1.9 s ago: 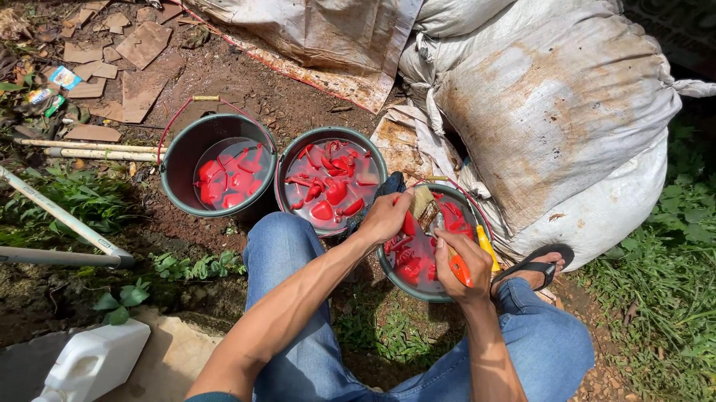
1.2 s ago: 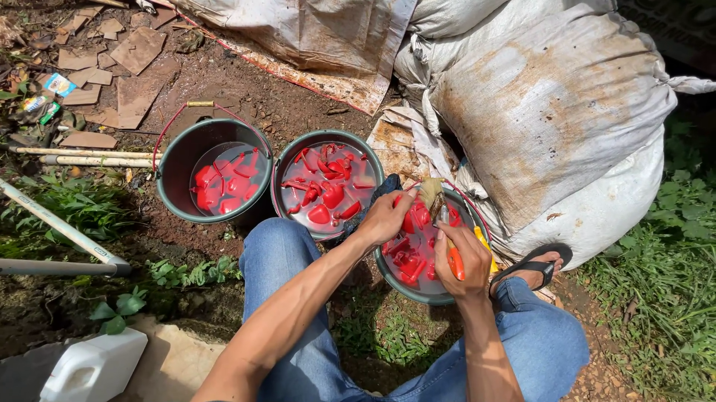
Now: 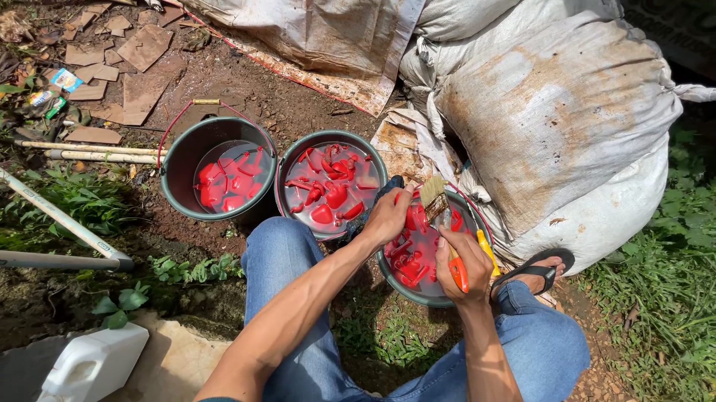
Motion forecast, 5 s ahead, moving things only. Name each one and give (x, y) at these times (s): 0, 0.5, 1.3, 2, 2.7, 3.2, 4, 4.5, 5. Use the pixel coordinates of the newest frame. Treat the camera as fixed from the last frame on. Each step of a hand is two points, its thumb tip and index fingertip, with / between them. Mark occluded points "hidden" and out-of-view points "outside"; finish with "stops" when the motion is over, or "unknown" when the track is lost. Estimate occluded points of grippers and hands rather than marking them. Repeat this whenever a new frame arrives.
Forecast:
paintbrush with orange handle: (445, 228) (437, 238) (459, 234) (446, 230) (443, 229) (455, 228) (443, 230) (449, 225) (434, 234)
left hand: (412, 189)/(414, 206) (408, 190)/(412, 208) (411, 186)/(419, 202) (415, 185)/(418, 206) (414, 184)/(416, 211) (396, 178)/(410, 184) (398, 186)/(415, 192) (399, 190)/(413, 200) (400, 190)/(410, 200)
right hand: (444, 238)/(437, 229) (433, 239)/(425, 233) (463, 242)/(456, 235) (445, 235)/(442, 233) (440, 237)/(435, 234) (451, 236)/(451, 228) (443, 238)/(444, 230) (448, 230)/(445, 225) (433, 240)/(430, 237)

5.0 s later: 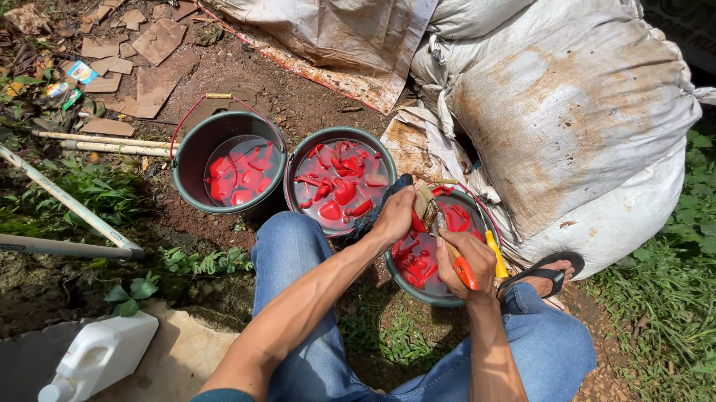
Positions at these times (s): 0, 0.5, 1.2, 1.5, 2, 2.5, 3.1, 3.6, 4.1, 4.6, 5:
paintbrush with orange handle: (441, 230) (459, 223) (460, 229) (454, 219) (451, 215) (466, 218) (473, 215) (455, 240) (490, 224) (471, 219) (475, 218)
red plastic piece with thin arm: (417, 219) (416, 200) (407, 177) (415, 192) (415, 200) (413, 196) (419, 206) (415, 196) (415, 194) (414, 202) (418, 205)
left hand: (407, 185)/(417, 195) (403, 182)/(416, 192) (407, 188)/(408, 166) (403, 209)/(408, 168) (409, 203)/(410, 160) (390, 205)/(405, 158) (397, 216)/(428, 175) (407, 211)/(419, 182) (414, 211)/(412, 181) (396, 211)/(405, 194) (396, 206)/(408, 197)
right hand: (440, 236)/(436, 233) (458, 227)/(455, 222) (460, 230)/(455, 225) (460, 228)/(454, 222) (452, 220)/(447, 211) (473, 217)/(467, 209) (482, 220)/(475, 211) (450, 238)/(450, 236) (506, 227)/(499, 218) (481, 219)/(475, 212) (483, 217)/(477, 210)

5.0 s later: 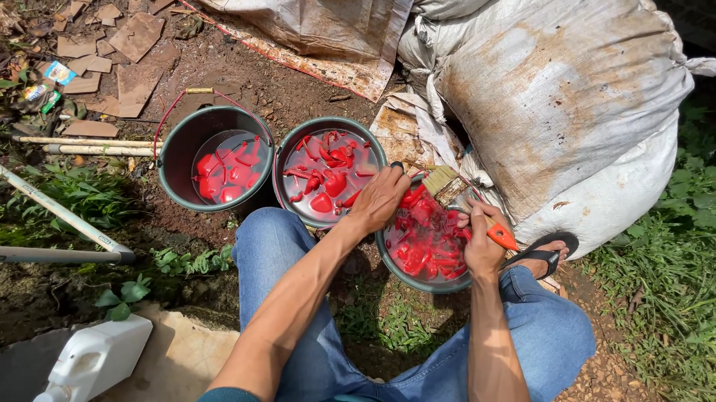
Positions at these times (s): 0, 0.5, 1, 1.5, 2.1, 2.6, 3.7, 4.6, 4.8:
paintbrush with orange handle: (469, 208) (465, 198) (454, 208) (448, 225) (436, 208) (445, 208) (442, 213) (429, 215) (442, 210)
red plastic piece with thin arm: (412, 197) (403, 182) (393, 170) (386, 166) (397, 195) (398, 196) (399, 182) stops
left hand: (389, 199)/(401, 189) (396, 202)/(400, 174) (402, 191)/(388, 164) (399, 174)/(391, 161) (399, 173)/(402, 187) (401, 175)/(406, 191) (396, 178)/(407, 167) (389, 188)/(407, 165) (393, 188)/(411, 166)
right hand: (476, 207)/(470, 200) (463, 206)/(461, 195) (452, 209)/(447, 204) (449, 225)/(443, 221) (435, 211)/(430, 205) (450, 211)/(442, 204) (445, 213)/(436, 208) (434, 214)/(426, 208) (448, 213)/(438, 205)

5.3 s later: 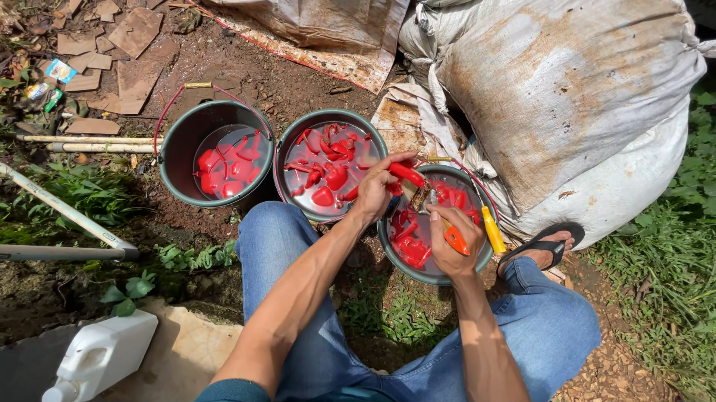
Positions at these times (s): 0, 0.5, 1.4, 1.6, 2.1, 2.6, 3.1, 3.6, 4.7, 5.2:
paintbrush with orange handle: (435, 216) (435, 229) (439, 210) (435, 214) (438, 212) (459, 205) (441, 229) (445, 208) (433, 207) (445, 206)
red plastic piece with thin arm: (404, 176) (398, 175) (406, 186) (410, 184) (414, 181) (414, 173) (404, 175) (407, 180) (411, 194) (412, 194)
left hand: (393, 183)/(410, 154) (375, 152)/(407, 147) (405, 177)/(423, 159) (409, 173)/(427, 152) (407, 166)/(419, 151) (401, 157)/(414, 153) (384, 146)/(412, 147) (397, 154)/(414, 170) (397, 167)/(413, 185) (401, 170)/(416, 191)
right hand: (434, 211)/(426, 208) (431, 227)/(431, 226) (442, 210)/(438, 201) (431, 217)/(425, 207) (436, 217)/(431, 209) (460, 211)/(456, 200) (437, 226)/(438, 224) (453, 209)/(446, 201) (431, 214)/(423, 207) (441, 211)/(435, 205)

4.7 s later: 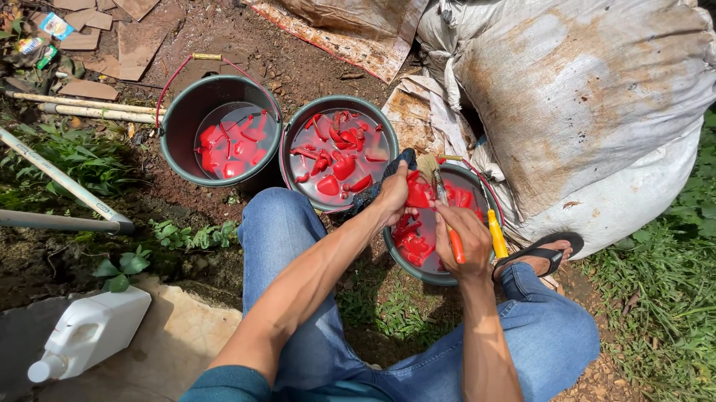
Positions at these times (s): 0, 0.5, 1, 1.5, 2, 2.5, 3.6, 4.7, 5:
paintbrush with orange handle: (443, 205) (455, 205) (437, 232) (449, 210) (448, 209) (441, 213) (456, 211) stops
red plastic piece with thin arm: (417, 190) (418, 190) (411, 189) (420, 200) (417, 203) (419, 208) (421, 204) stops
left hand: (405, 161)/(419, 180) (409, 164)/(421, 187) (405, 175)/(410, 192) (409, 185)/(418, 203) (405, 185)/(410, 200) (408, 186)/(411, 200) (412, 185)/(416, 199) (416, 190)/(421, 202) (415, 191)/(421, 203)
right hand: (440, 212)/(433, 204) (451, 210)/(445, 203) (435, 233)/(434, 231) (448, 214)/(441, 210) (446, 214)/(439, 207) (437, 217)/(430, 211) (463, 212)/(456, 203) (465, 204)/(460, 201) (461, 205)/(457, 201)

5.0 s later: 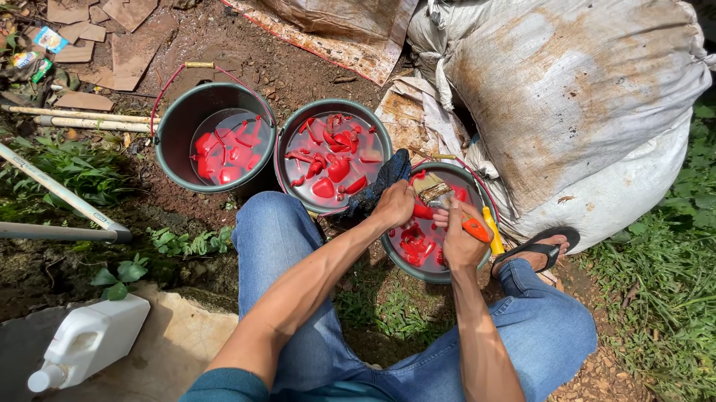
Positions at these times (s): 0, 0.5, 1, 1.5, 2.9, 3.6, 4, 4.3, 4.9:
paintbrush with orange handle: (451, 208) (467, 204) (463, 216) (446, 207) (442, 209) (446, 204) (443, 206) (452, 203) (446, 203)
red plastic piece with thin arm: (421, 204) (417, 195) (407, 193) (407, 198) (413, 207) (411, 203) (410, 199) (407, 194) (401, 190)
left hand: (410, 189)/(416, 201) (405, 184)/(412, 195) (400, 180)/(405, 187) (398, 188)/(403, 191) (405, 192)/(410, 207) (402, 191)/(410, 196) (402, 187)/(411, 192) (398, 181)/(409, 184) (393, 182)/(399, 179)
right hand: (454, 202)/(451, 198) (471, 203)/(468, 196) (465, 215)/(458, 208) (451, 210)/(445, 202) (448, 210)/(441, 205) (454, 207)/(447, 198) (451, 208)/(444, 202) (460, 206)/(454, 198) (448, 210)/(448, 199)

